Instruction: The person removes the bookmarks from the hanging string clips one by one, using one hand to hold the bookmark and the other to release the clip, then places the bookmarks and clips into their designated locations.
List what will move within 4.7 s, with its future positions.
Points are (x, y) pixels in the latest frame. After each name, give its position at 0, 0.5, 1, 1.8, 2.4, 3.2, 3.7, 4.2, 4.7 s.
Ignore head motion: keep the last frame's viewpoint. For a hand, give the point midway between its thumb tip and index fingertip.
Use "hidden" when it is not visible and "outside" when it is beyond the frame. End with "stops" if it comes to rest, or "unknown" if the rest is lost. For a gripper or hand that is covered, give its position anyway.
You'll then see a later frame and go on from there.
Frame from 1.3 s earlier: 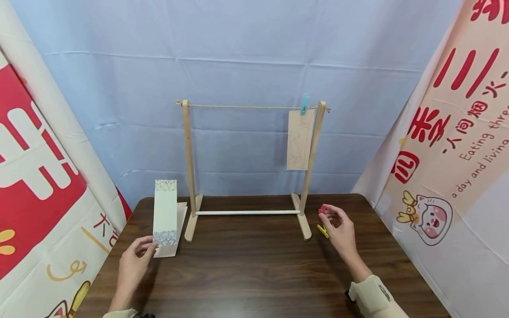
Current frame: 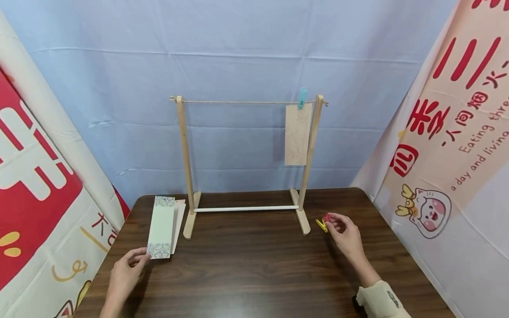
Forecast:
pale green bookmark with blue patterned ends: (161, 227) (161, 230) (161, 230) (164, 233) (165, 233) (166, 235) stops
red clothespin: (327, 218) (330, 228) (331, 232) stops
right hand: (333, 219) (333, 227) (335, 232) (336, 234) (335, 236) (334, 236) (333, 236) (333, 236) (334, 232)

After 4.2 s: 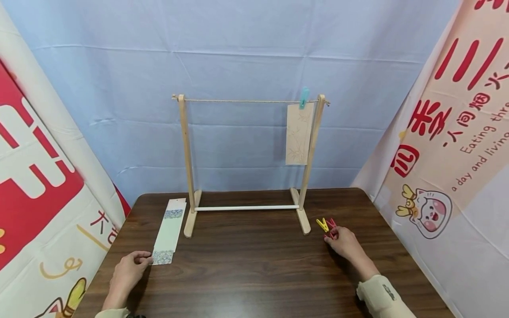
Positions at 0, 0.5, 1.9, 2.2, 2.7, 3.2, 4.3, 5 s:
left hand: (158, 255) (156, 255) (181, 240) (187, 234) (200, 224) (212, 218) (236, 204) (248, 194)
right hand: (334, 236) (334, 231) (325, 213) (324, 207) (320, 199) (320, 190) (321, 174) (322, 159)

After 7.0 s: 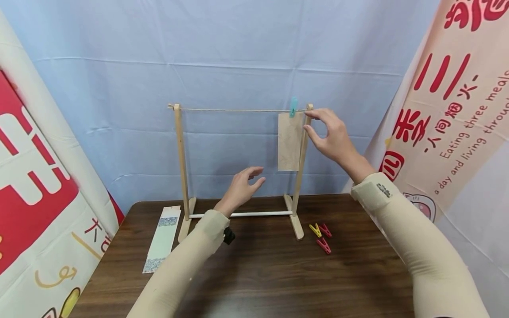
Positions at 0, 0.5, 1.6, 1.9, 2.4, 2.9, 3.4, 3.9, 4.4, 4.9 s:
plain beige bookmark: (289, 141) (289, 141) (289, 141) (290, 142) (291, 145) (290, 146) (287, 144) (285, 145) (284, 146) (281, 152)
left hand: (271, 174) (276, 172) (287, 169) (287, 172) (289, 175) (288, 174) (284, 173) (282, 172) (280, 174) (277, 179)
right hand: (311, 120) (310, 112) (303, 101) (299, 101) (299, 100) (300, 100) stops

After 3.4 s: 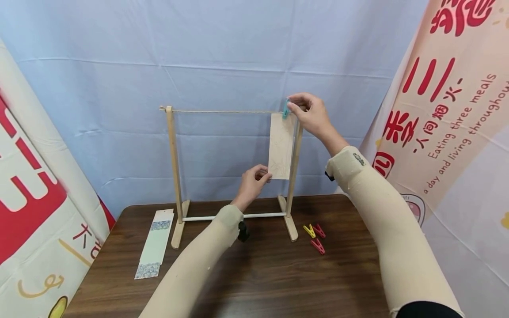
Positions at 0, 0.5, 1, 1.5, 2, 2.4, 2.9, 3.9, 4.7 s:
plain beige bookmark: (281, 146) (279, 146) (277, 148) (274, 154) (271, 157) (268, 158) (261, 162) (248, 169) (241, 175)
teal clothespin: (286, 110) (287, 109) (286, 108) (287, 107) (287, 106) (287, 105) (288, 107) (288, 122) (284, 134)
left hand: (278, 174) (276, 174) (274, 175) (271, 180) (268, 185) (266, 186) (260, 190) (249, 196) (241, 202)
right hand: (294, 102) (295, 102) (296, 101) (295, 100) (297, 99) (297, 99) (299, 101) (298, 118) (295, 130)

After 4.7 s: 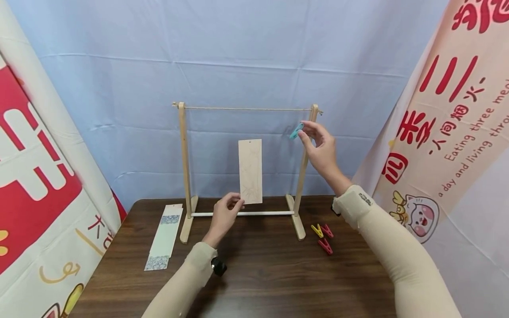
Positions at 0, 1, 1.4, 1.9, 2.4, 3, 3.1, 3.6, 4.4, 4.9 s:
plain beige bookmark: (251, 171) (239, 177) (236, 180) (232, 183) (226, 188) (218, 192) (216, 193) (208, 197) (192, 203) (186, 206)
teal clothespin: (296, 132) (295, 145) (297, 151) (297, 160) (298, 171) (301, 181) (303, 183) (307, 193) (315, 205) (319, 209)
left hand: (250, 199) (240, 205) (236, 207) (233, 211) (226, 215) (218, 219) (216, 220) (208, 225) (190, 231) (183, 233)
right hand: (306, 128) (303, 140) (305, 148) (304, 158) (304, 168) (307, 179) (308, 181) (314, 191) (321, 201) (326, 206)

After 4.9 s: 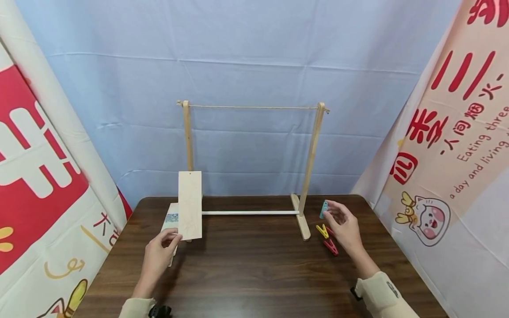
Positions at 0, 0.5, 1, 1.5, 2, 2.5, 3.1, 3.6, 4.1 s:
plain beige bookmark: (190, 205) (180, 210) (171, 216) (165, 223) (163, 230) (165, 235) (166, 239) (167, 242) (166, 244)
teal clothespin: (324, 209) (330, 213) (334, 218) (334, 224) (336, 230) (340, 236) (340, 242) stops
left hand: (187, 232) (176, 238) (166, 244) (159, 249) (157, 253) (157, 256) (157, 258) (157, 260) (156, 264)
right hand: (331, 207) (335, 212) (339, 217) (340, 224) (342, 230) (345, 236) (346, 241) stops

